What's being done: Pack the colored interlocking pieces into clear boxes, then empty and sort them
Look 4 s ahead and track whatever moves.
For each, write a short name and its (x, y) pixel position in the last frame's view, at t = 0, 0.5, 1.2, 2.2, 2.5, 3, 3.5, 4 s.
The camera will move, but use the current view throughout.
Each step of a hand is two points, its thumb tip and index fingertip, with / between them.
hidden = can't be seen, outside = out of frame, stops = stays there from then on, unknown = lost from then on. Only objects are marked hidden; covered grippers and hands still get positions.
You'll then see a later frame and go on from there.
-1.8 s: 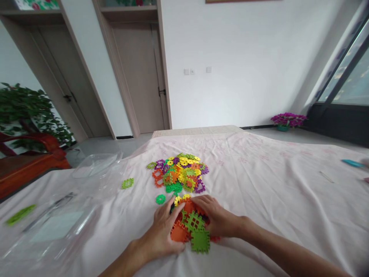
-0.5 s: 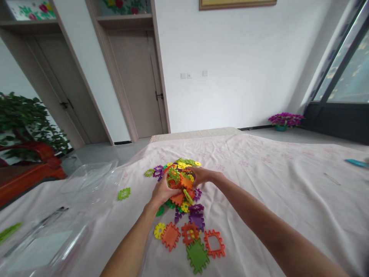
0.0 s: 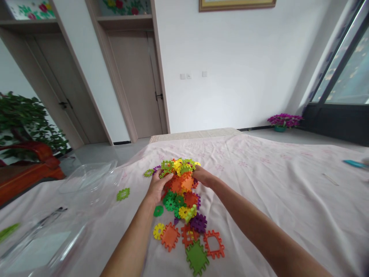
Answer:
pile of colored interlocking pieces: (181, 185) (178, 193) (177, 195) (180, 202) (179, 200) (179, 200) (177, 199) (176, 209)
left hand: (173, 174)/(169, 169) (152, 181)/(151, 174) (161, 178)/(161, 178) unknown
right hand: (185, 178)/(184, 175) (187, 162)/(189, 158) (179, 172)/(180, 167) (206, 202)/(194, 176) (199, 209)/(188, 178) (184, 192)/(179, 175) (177, 169)/(180, 157) (205, 270)/(179, 216)

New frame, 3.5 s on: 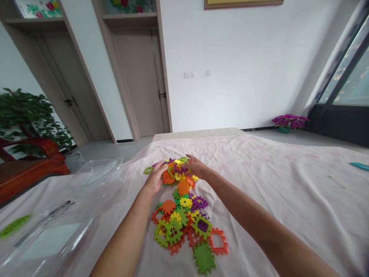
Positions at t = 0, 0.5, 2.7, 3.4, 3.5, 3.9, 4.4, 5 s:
pile of colored interlocking pieces: (181, 196) (180, 205) (181, 191) (182, 196) (182, 196) (180, 198) (180, 196) (177, 210)
left hand: (169, 166)/(165, 161) (169, 218)/(171, 188) (174, 161)/(174, 161) (169, 188)/(166, 175) unknown
right hand: (181, 167)/(184, 156) (209, 265)/(184, 212) (174, 166)/(171, 165) (206, 199)/(193, 176) (206, 200)/(193, 177) (191, 190)/(182, 171) (184, 184)/(180, 166) (194, 222)/(180, 188)

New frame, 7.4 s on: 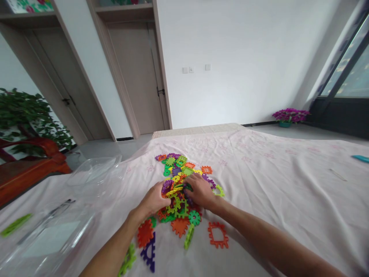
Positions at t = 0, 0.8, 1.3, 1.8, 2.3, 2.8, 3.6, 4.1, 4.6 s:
pile of colored interlocking pieces: (178, 196) (180, 196) (179, 197) (181, 196) (180, 187) (178, 180) stops
orange square frame piece: (218, 235) (218, 235) (218, 235) (218, 235) (218, 235) (205, 207) (195, 200) stops
left hand: (168, 199)/(172, 184) (170, 182)/(169, 173) (141, 262)/(144, 210) (170, 203)/(165, 184) (206, 224)/(204, 196) (204, 215)/(205, 201) (164, 179)/(168, 171) (163, 177)/(162, 169) (163, 180)/(167, 174)

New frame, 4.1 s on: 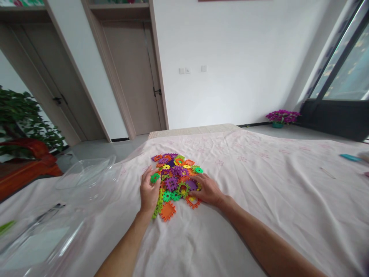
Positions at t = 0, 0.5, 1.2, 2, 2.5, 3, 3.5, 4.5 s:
left hand: (159, 178)/(158, 170) (159, 181)/(164, 175) (183, 191)/(183, 175) (180, 188)/(181, 184) (182, 186)/(181, 187) (179, 184)/(177, 187) (171, 167)/(170, 163) (175, 160)/(174, 161)
right hand: (190, 193)/(189, 178) (197, 182)/(196, 170) (192, 187)/(189, 176) (190, 189)/(185, 184) (192, 190)/(186, 181) (198, 185)/(189, 175) (194, 178)/(193, 167) (189, 182)/(188, 172)

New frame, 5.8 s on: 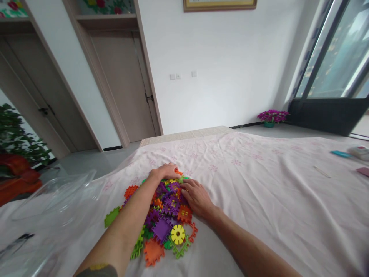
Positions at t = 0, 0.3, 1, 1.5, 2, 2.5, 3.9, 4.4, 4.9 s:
right hand: (183, 190)/(179, 187) (184, 189)/(181, 189) (173, 176)/(176, 168) (161, 187)/(168, 177) (160, 187)/(165, 186) (159, 173)/(163, 174) (185, 213)/(172, 196) (167, 184)/(169, 180) (157, 169)/(156, 170)

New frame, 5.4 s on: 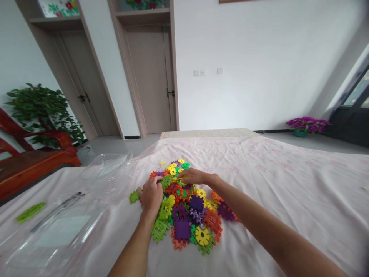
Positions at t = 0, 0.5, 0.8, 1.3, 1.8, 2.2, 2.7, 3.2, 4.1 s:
left hand: (158, 184)/(162, 179) (156, 184)/(161, 180) (154, 184)/(161, 181) (151, 184)/(156, 177) (150, 183)/(154, 177) (152, 183)/(157, 178) (154, 182)/(158, 177) (166, 183)/(164, 178) (166, 184)/(164, 178)
right hand: (183, 182)/(178, 179) (180, 194)/(172, 186) (202, 184)/(196, 183) (169, 212)/(159, 206) (180, 191)/(183, 188) (175, 196)/(178, 185) (174, 181)/(175, 171) unknown

